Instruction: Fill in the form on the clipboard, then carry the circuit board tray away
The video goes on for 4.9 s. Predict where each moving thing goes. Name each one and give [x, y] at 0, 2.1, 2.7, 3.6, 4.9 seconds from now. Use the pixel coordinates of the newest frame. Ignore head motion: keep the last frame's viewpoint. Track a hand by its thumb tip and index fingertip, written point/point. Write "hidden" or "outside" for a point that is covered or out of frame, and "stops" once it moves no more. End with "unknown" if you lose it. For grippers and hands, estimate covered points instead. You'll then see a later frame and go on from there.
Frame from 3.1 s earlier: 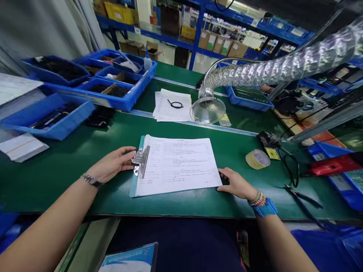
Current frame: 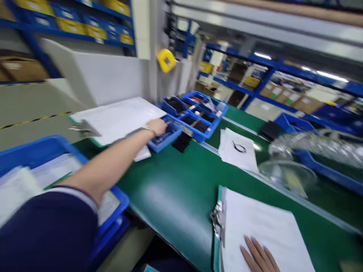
clear pen with red end: hidden [281, 232] [283, 235] [322, 241] [282, 222]
left hand: [172, 127]/[163, 130] [182, 128]/[174, 125] [253, 257]/[255, 233] [242, 252]/[249, 232] [250, 230]/[249, 228]
right hand: [228, 259]/[229, 235] [271, 234]/[272, 224] [270, 231]/[271, 220] [312, 237]/[301, 220] [262, 209]/[261, 204]

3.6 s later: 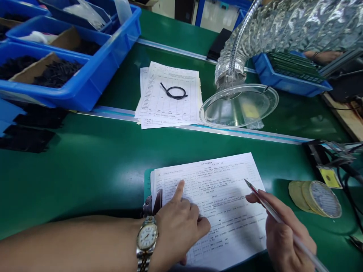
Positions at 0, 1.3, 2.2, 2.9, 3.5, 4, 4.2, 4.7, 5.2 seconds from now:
clear pen with red end: [285, 225] [232, 201] [241, 200] [232, 209] [245, 199] [250, 199] [256, 197] stops
left hand: [183, 266]/[197, 221] [193, 228]/[194, 220] [194, 227]/[196, 220] [190, 223]/[194, 220] [189, 226]/[194, 222] [190, 224]/[195, 222] stops
right hand: [271, 217]/[257, 192] [208, 188]/[205, 182] [217, 186]/[214, 181] [217, 192]/[213, 183] [223, 185]/[221, 180] [228, 183]/[226, 179] [231, 183]/[229, 179] [228, 182]/[225, 179] [232, 180]/[230, 179]

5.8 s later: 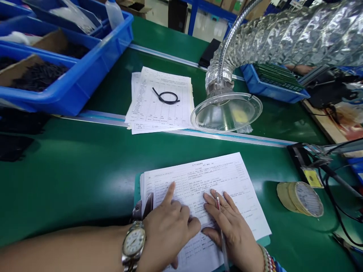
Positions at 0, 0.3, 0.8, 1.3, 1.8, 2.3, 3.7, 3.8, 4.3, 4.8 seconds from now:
clear pen with red end: [222, 234] [222, 230] [223, 229] [222, 226] [222, 222] [222, 221] [208, 196] [233, 198] [235, 219] [235, 218]
left hand: [175, 268]/[188, 224] [175, 262]/[187, 217] [175, 256]/[187, 219] [179, 253]/[187, 219] [183, 244]/[185, 220] [186, 236]/[186, 221] [188, 240]/[191, 223] [185, 239]/[188, 225] [182, 263]/[189, 222] [181, 266]/[187, 221]
right hand: [206, 228]/[206, 207] [206, 221]/[205, 201] [207, 221]/[205, 203] [208, 221]/[205, 203] [208, 220]/[206, 203] [208, 219]/[205, 204] [188, 187]/[182, 183] [205, 187]/[199, 180] [216, 205]/[207, 196] [214, 205]/[206, 196]

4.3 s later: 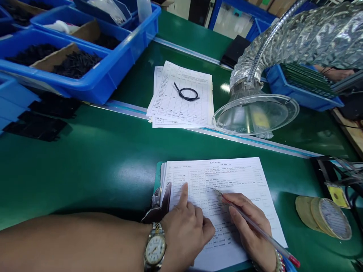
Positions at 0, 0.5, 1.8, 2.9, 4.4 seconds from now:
clear pen with red end: [256, 227] [256, 226] [244, 215] [261, 213] [240, 219]
left hand: [193, 260]/[201, 220] [192, 262]/[199, 219] [189, 261]/[200, 220] [195, 256]/[200, 223] [200, 242]/[199, 223]
right hand: [233, 208]/[225, 198] [231, 208]/[224, 198] [224, 198]/[219, 185] [234, 196]/[229, 187] [220, 202]/[213, 191]

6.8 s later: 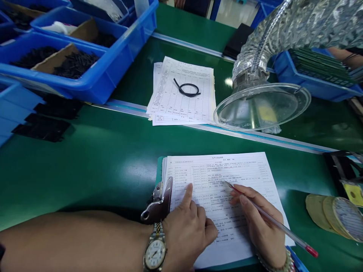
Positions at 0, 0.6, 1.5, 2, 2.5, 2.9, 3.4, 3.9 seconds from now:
clear pen with red end: [270, 218] [270, 222] [263, 212] [261, 212] [258, 212] [256, 212] [264, 211] [272, 210]
left hand: [192, 269]/[203, 223] [192, 259]/[199, 224] [192, 259]/[200, 222] [193, 260]/[201, 222] [193, 257]/[200, 222] [192, 261]/[201, 222] stops
right hand: [241, 201]/[236, 189] [242, 201]/[235, 191] [239, 196]/[232, 185] [237, 197]/[231, 186] [235, 197]/[229, 186] [234, 198]/[227, 186] [239, 195]/[233, 185] [246, 192]/[240, 184]

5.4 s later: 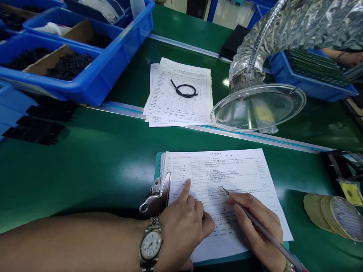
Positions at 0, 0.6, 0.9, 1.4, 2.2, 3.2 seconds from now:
left hand: outside/[200, 217] outside/[199, 219] [192, 270]/[199, 217] [187, 270]/[199, 219] [188, 266]/[198, 218] [187, 262]/[199, 217]

